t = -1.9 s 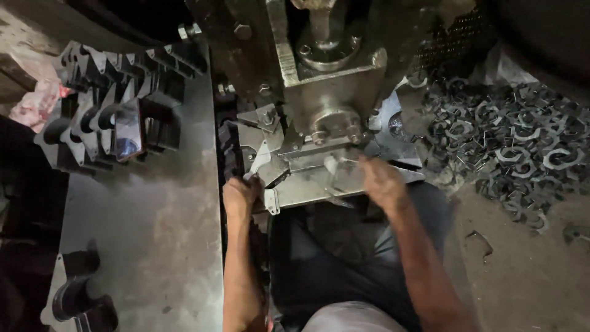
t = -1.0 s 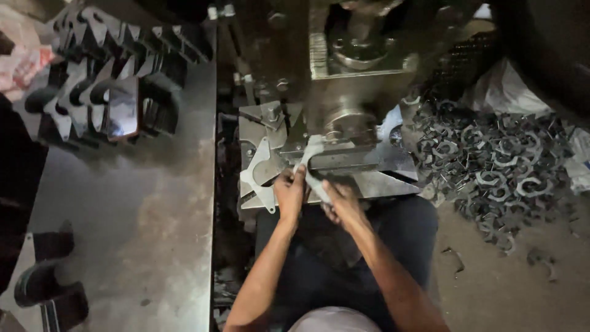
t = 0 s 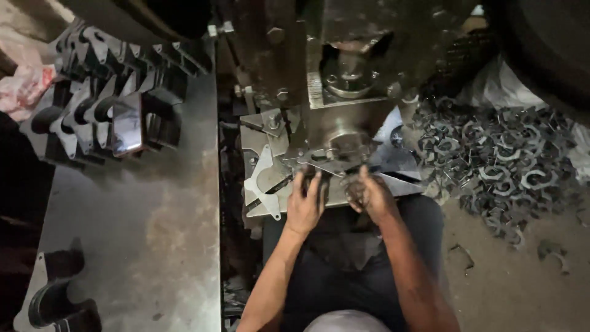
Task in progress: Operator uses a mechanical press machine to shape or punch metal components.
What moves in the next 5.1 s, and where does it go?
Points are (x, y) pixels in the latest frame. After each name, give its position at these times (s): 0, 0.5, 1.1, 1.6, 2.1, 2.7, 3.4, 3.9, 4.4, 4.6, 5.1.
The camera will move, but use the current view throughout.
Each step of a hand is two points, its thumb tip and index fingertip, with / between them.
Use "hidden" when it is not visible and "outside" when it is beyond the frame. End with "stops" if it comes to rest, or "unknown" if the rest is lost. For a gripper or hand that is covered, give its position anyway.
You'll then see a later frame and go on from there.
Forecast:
notched metal plate: (320, 169) (315, 182) (350, 169) (352, 166) (339, 164) (328, 156) (327, 154) (331, 161) (442, 170) hidden hidden
notched metal plate: (254, 184) (254, 184) (254, 184) (254, 184) (254, 184) (254, 184) (254, 184) (254, 184) (259, 177) (259, 174) (303, 191)
left hand: (324, 185)/(318, 173) (312, 177)/(316, 175) (328, 186)/(332, 181) (329, 190)/(332, 182) (340, 193)/(352, 177) (319, 179)/(303, 158) (309, 169)/(306, 166) (301, 174)/(293, 166) (253, 184)/(239, 184) (254, 182)/(241, 191) (290, 189)/(283, 188)
right hand: (366, 169)/(344, 187) (366, 196)/(353, 199) (345, 185)/(339, 177) (347, 183)/(338, 176) (371, 170)/(387, 154) (353, 181)/(352, 167) (351, 163)/(351, 152) (347, 165)/(361, 152) (448, 175)/(434, 168) (442, 175)/(427, 173) (328, 210)/(319, 222)

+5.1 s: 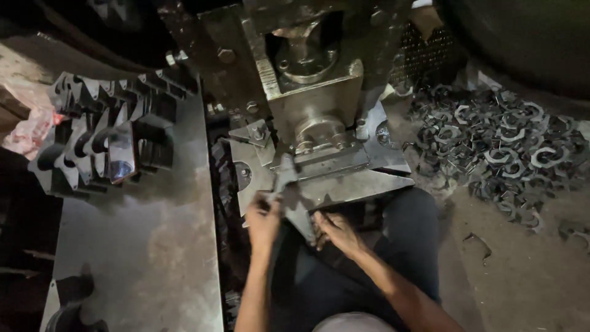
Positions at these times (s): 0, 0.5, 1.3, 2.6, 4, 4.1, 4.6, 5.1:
notched metal plate: (291, 198) (295, 175) (307, 171) (338, 168) (315, 156) (317, 156) (312, 163) (314, 162)
left hand: (279, 198)/(273, 198) (287, 183)/(288, 188) (300, 199)/(290, 188) (316, 191)/(317, 185) (296, 179)/(290, 176) (297, 177)/(291, 175) (298, 177)/(291, 175) (281, 183)/(278, 178)
right hand: (318, 214)/(312, 226) (312, 185)/(311, 198) (360, 163)/(332, 182) (335, 187)/(326, 183) (338, 171)/(335, 159) (339, 171)/(335, 158) (338, 170)/(335, 165) (338, 176)/(341, 160)

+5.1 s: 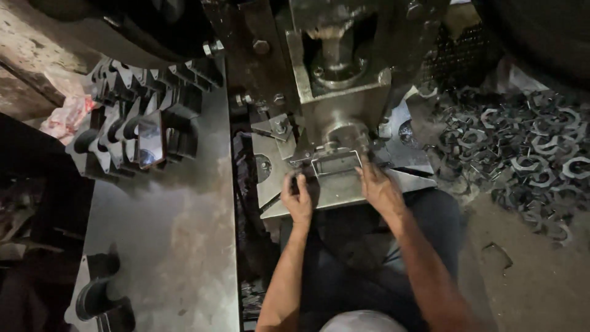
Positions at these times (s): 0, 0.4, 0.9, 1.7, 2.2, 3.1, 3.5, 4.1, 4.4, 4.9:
stack of notched metal plates: (94, 297) (94, 297) (94, 297) (114, 290) (146, 287) (219, 273) (232, 276) (215, 284) (206, 285) (198, 294)
left hand: (301, 177)/(298, 172) (320, 202)/(318, 199) (163, 259)/(140, 251) (96, 285)/(89, 287) (124, 283)/(119, 286) (209, 275)/(202, 278) (216, 276)/(209, 278) (214, 286)/(201, 292) (198, 273)/(193, 294) (138, 290)/(180, 281)
right hand: (359, 172)/(363, 156) (486, 160)/(469, 161) (365, 203)/(366, 204) (373, 188)/(378, 191) (339, 209)/(342, 213) (241, 291)/(252, 284) (249, 297)/(257, 290) (232, 303)/(250, 296) (222, 302)/(237, 293) (223, 318)/(227, 282)

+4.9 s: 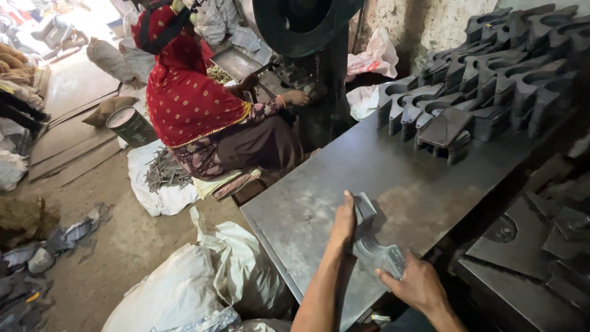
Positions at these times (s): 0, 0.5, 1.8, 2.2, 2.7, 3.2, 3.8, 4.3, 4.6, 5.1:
stack of notched metal plates: (371, 237) (357, 222) (357, 220) (357, 222) (362, 223) (362, 226) (362, 226) (362, 224) (363, 225) (371, 234)
left hand: (348, 193)/(363, 217) (322, 201)/(334, 189) (317, 190)/(348, 178) (333, 190)/(344, 188) (326, 191)/(346, 189) (317, 192)/(338, 190) (319, 190)/(340, 190) (321, 188)/(342, 187) (321, 188)/(342, 187) (332, 190)/(353, 192)
right hand: (380, 271)/(399, 256) (376, 255)/(391, 221) (363, 252)/(391, 224) (365, 251)/(389, 224) (379, 257)/(392, 221) (378, 257)/(391, 224) (378, 256)/(392, 225) (377, 255)/(392, 224) (377, 256)/(393, 225) (379, 270)/(400, 242)

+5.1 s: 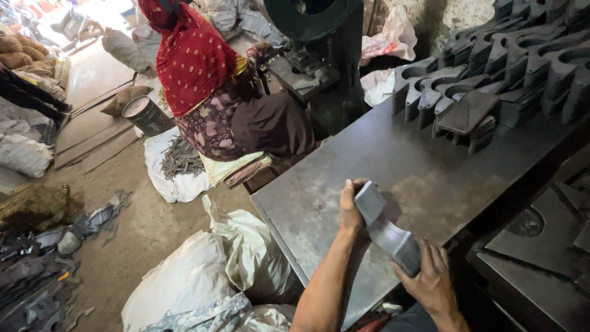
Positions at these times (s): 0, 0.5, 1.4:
stack of notched metal plates: (386, 230) (399, 243) (401, 249)
left hand: (346, 182)/(368, 184) (367, 187)/(391, 196) (373, 193)/(396, 204)
right hand: (394, 266)/(417, 237) (399, 283)/(431, 256) (397, 289)/(432, 258)

